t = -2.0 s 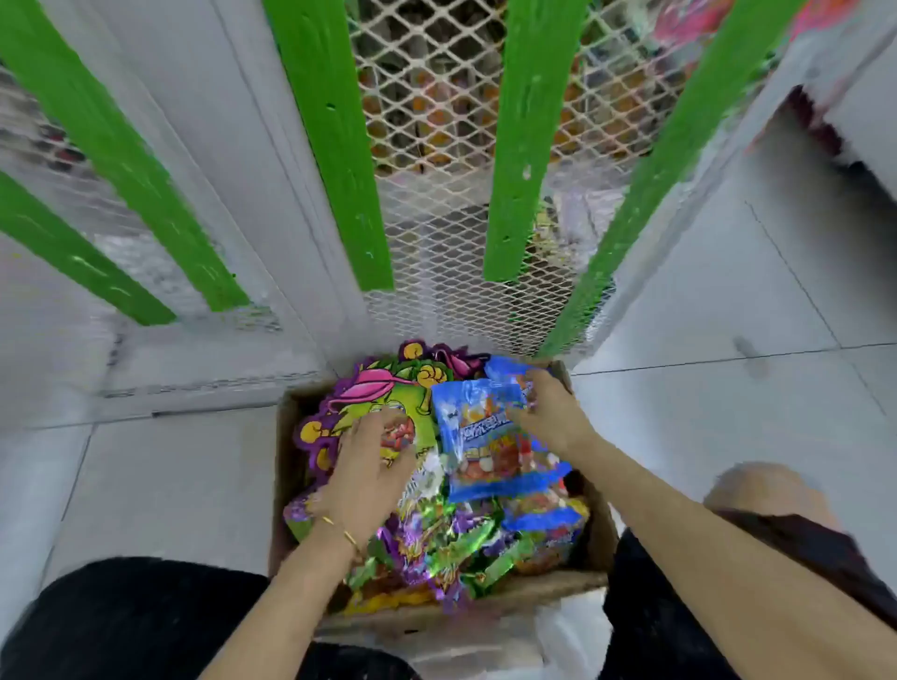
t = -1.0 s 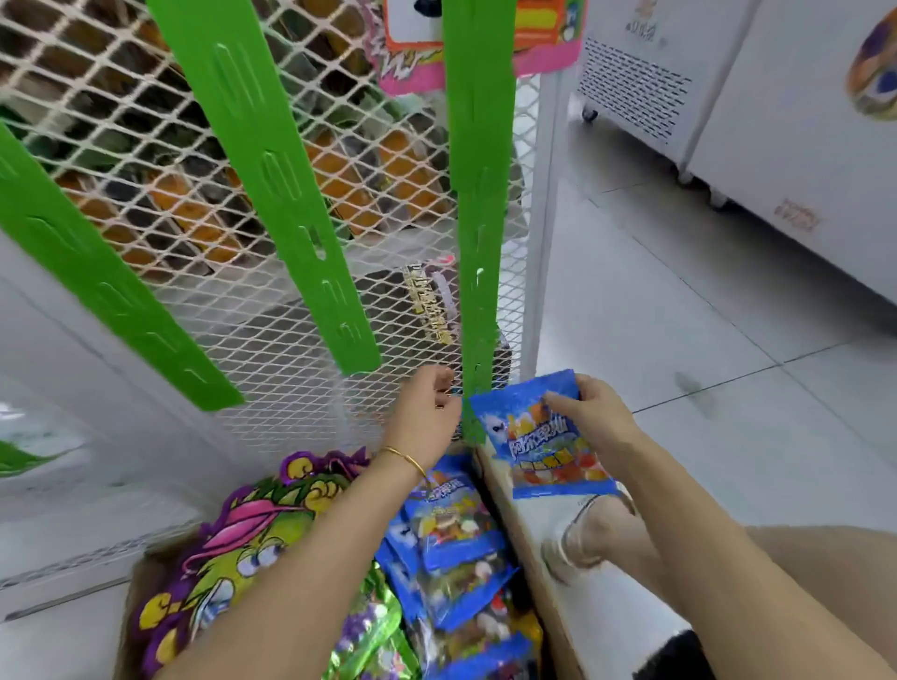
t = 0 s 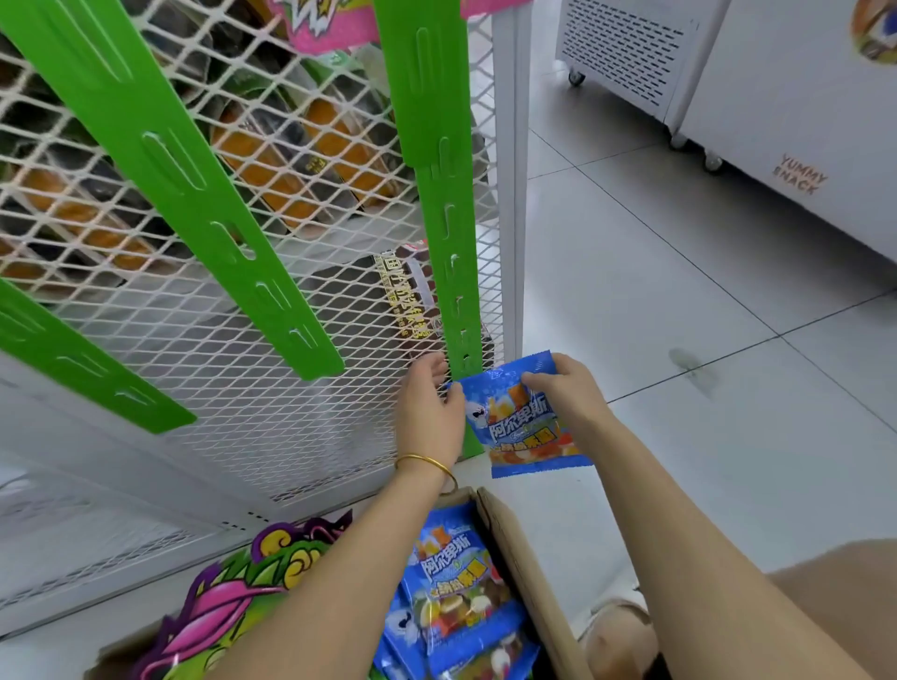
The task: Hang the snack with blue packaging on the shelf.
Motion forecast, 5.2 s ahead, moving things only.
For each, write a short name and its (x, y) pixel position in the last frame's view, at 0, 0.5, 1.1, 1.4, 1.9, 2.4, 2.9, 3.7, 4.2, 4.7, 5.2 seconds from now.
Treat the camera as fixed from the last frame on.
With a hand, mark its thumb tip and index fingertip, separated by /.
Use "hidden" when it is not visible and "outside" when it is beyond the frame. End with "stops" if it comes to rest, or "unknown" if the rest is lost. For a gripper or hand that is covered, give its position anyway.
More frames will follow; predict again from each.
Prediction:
blue candy packet: (523, 416) (503, 404) (512, 419) (516, 416) (481, 433) (455, 479) (455, 479) (455, 479) (455, 479) (455, 479) hidden
blue candy packet: (457, 582) (457, 582) (457, 582) (457, 582) (457, 582) (457, 582) (457, 582) (509, 434) (498, 391) (481, 411) (468, 424)
left hand: (452, 383)/(441, 353) (447, 371)/(442, 354) (458, 359)/(450, 391) (461, 357)/(452, 387) (431, 407)/(428, 371) (420, 504)/(407, 498) (389, 504)/(395, 512) (449, 370)/(434, 341) (466, 333)/(446, 370) (464, 331)/(458, 357) (453, 361)/(453, 360)
right hand: (524, 376)/(525, 377) (491, 370)/(494, 371) (485, 366)/(490, 374) (487, 372)/(493, 379) (489, 386)/(498, 385) (512, 462)/(506, 451) (493, 478)/(481, 470) (511, 376)/(508, 376) (491, 339)/(499, 339) (484, 344)/(495, 352) (488, 374)/(501, 364)

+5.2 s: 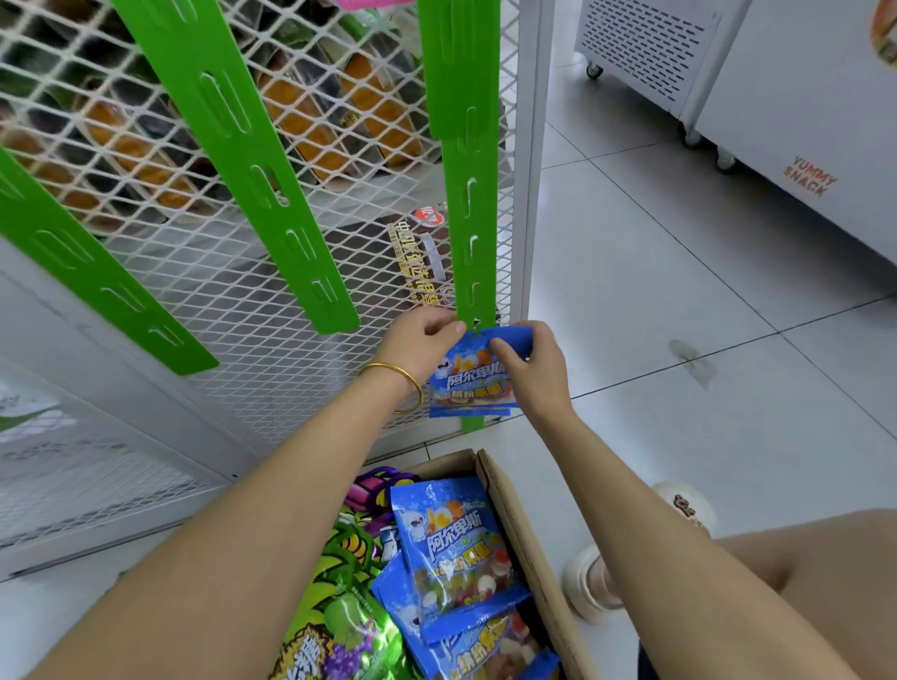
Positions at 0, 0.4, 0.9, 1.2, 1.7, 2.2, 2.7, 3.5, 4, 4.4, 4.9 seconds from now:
blue candy packet: (454, 554) (454, 554) (454, 554) (452, 519) (494, 362) (501, 316) (487, 346) (485, 353) (461, 375) stops
blue candy packet: (474, 648) (474, 648) (474, 648) (474, 648) (474, 648) (474, 648) (474, 648) (474, 648) (474, 648) (474, 648) (445, 483)
left hand: (463, 323)/(463, 324) (405, 478)/(392, 470) (401, 493)/(382, 472) (415, 474)/(422, 476) (453, 273)/(442, 247) (476, 249)/(461, 277) (467, 246)/(451, 277) (467, 249)/(460, 282) (406, 462)/(403, 463) (437, 574)/(415, 537) (442, 417)/(428, 415)
right hand: (494, 340)/(507, 331) (485, 426)/(489, 415) (492, 432)/(493, 423) (458, 427)/(463, 422) (500, 309)/(505, 310) (493, 265)/(512, 273) (489, 289)/(511, 300) (483, 295)/(503, 305) (448, 456)/(444, 444) (470, 457)/(461, 451) (456, 421)/(456, 407)

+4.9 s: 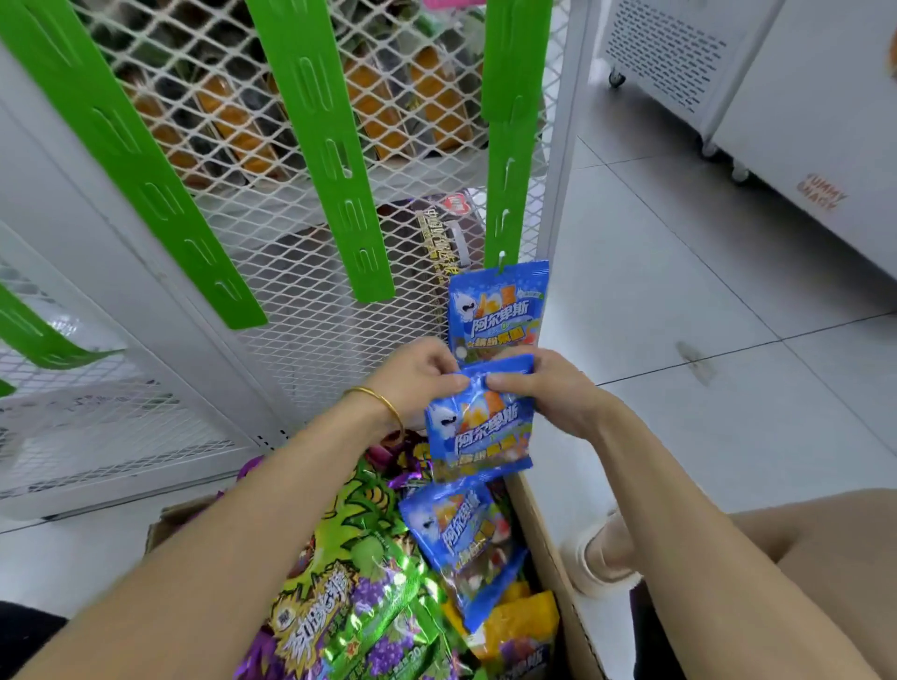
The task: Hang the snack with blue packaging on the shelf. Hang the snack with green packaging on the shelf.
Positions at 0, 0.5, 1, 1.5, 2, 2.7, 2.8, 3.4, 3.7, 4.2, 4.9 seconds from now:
blue candy packet: (479, 421) (538, 254) (539, 258) (511, 298) stops
blue candy packet: (464, 540) (464, 540) (464, 540) (464, 540) (464, 540) (514, 268) (522, 242) (522, 237) (516, 250) (500, 272) (500, 272)
green cartoon snack bag: (334, 547) (334, 547) (334, 547) (334, 547) (334, 547) (334, 547) (334, 547) (334, 547) (334, 547) (334, 547) (280, 569)
left hand: (467, 383)/(456, 378) (508, 189)/(488, 225) (509, 185)/(493, 223) (451, 286)/(431, 251) (432, 483)/(434, 480) (506, 144)/(493, 152) (517, 131)/(494, 169) (512, 131)/(497, 180) (496, 196)/(492, 204) (352, 387)/(358, 362) (266, 516)/(245, 490)
right hand: (480, 386)/(478, 377) (528, 217)/(537, 224) (526, 217)/(536, 225) (549, 297)/(570, 288) (475, 416)/(475, 415) (530, 217)/(542, 212) (537, 186)/(552, 185) (529, 175)/(545, 182) (527, 200)/(548, 202) (442, 393)/(436, 381) (303, 545)/(341, 452)

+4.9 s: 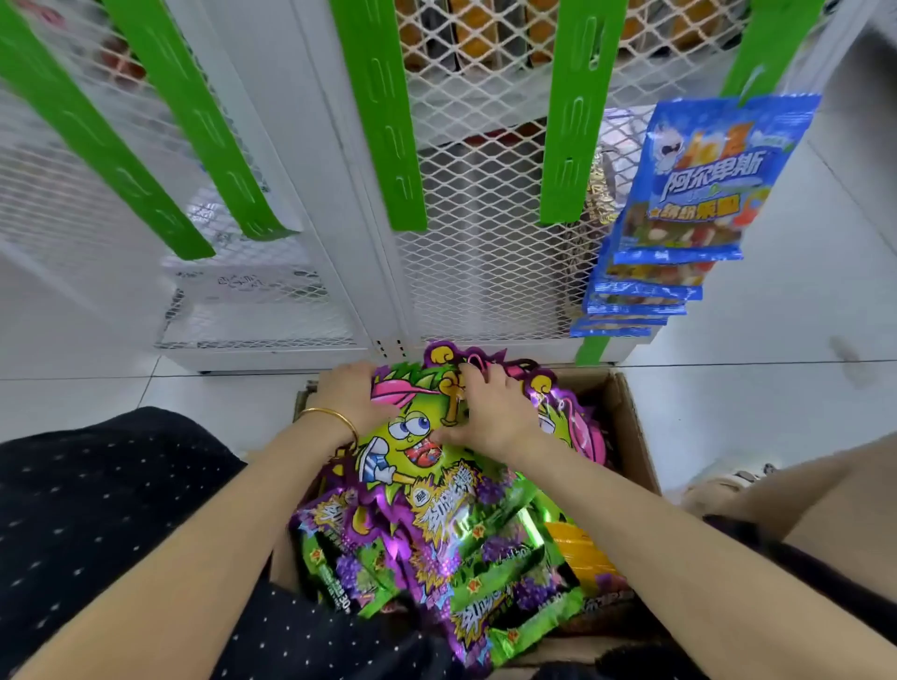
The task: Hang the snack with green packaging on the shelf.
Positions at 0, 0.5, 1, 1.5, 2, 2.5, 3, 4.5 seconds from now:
green cartoon snack bag: (421, 449) (448, 439) (664, 255) (771, 94) (794, 46) (791, 58) outside outside
left hand: (398, 405)/(379, 380) (416, 360)/(411, 353) (742, 7)/outside outside outside outside outside outside
right hand: (428, 437)/(466, 365) (445, 374)/(463, 302) (745, 106)/(740, 106) outside outside outside outside outside

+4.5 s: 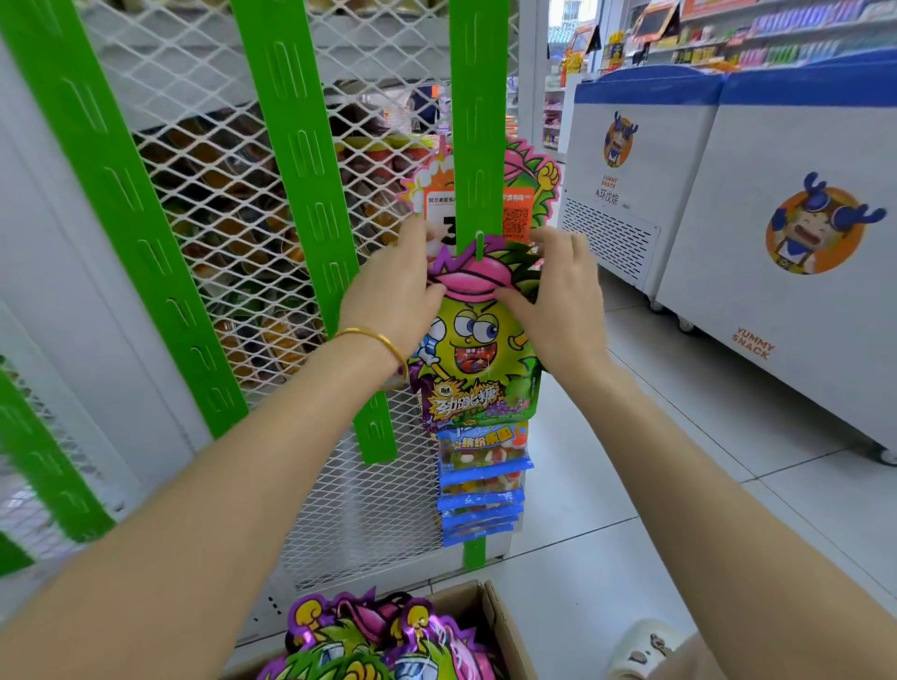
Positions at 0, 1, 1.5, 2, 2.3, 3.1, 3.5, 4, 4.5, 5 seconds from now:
green cartoon snack bag: (475, 341) (447, 373) (447, 373) (447, 373) (447, 373) (447, 373) (447, 373) (447, 373) (447, 373) hidden
green cartoon snack bag: hidden outside (363, 539) (478, 282) (479, 273) (491, 308) (475, 298) stops
green cartoon snack bag: hidden hidden outside outside outside outside outside outside outside (450, 382)
left hand: (447, 280)/(434, 232) (281, 632)/(280, 610) (368, 480)/(341, 481) (457, 141)/(446, 130) (472, 112)/(444, 148) (454, 148)/(450, 183) (379, 331)/(385, 300) (277, 616)/(286, 604) (320, 660)/(310, 662) (431, 171)/(427, 163)
right hand: (497, 288)/(530, 236) (347, 661)/(351, 654) (380, 467)/(382, 465) (497, 186)/(499, 171) (484, 155)/(493, 159) (487, 202)/(513, 216) (492, 361)/(498, 337) (360, 625)/(382, 617) (370, 627)/(371, 615) (464, 289)/(461, 273)

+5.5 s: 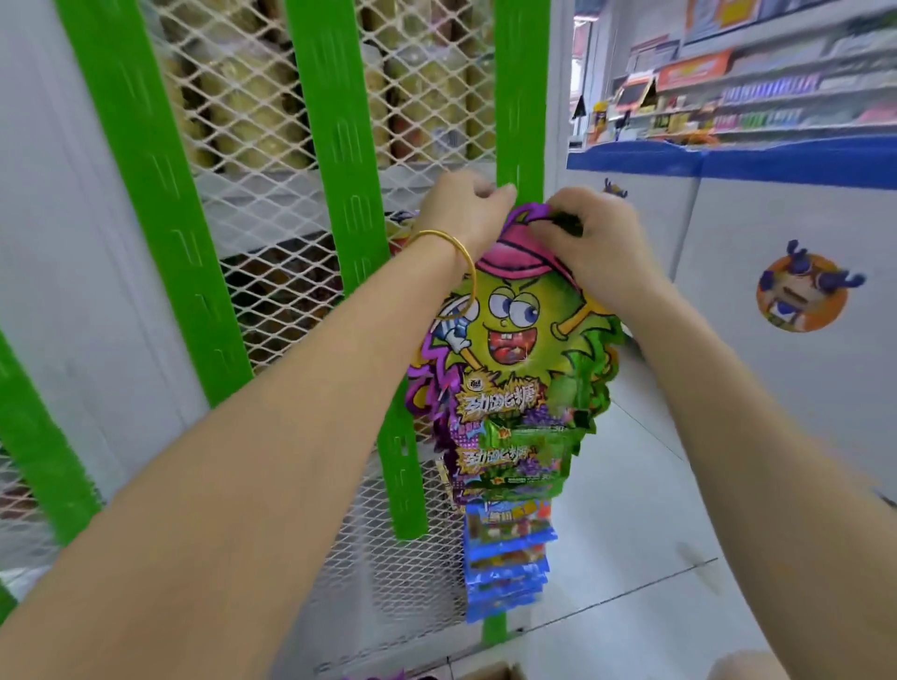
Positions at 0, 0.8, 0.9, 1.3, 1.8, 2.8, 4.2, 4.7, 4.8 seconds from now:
green cartoon snack bag: (512, 325) (503, 350) (510, 367) stops
green cartoon snack bag: outside outside outside outside outside (495, 444) (511, 280) (528, 263) (525, 272)
left hand: (508, 186)/(490, 214) (481, 256)/(470, 211) (455, 305)/(444, 258) outside/(323, 666) outside (409, 214)/(404, 182) (503, 134)/(501, 172) (490, 136)/(490, 147) (494, 132)/(494, 140)
right hand: (529, 220)/(533, 224) (527, 259)/(565, 231) (541, 300)/(565, 276) outside outside (525, 330)/(525, 338) (523, 173)/(531, 159) (523, 150)/(523, 132) (524, 161)/(526, 144)

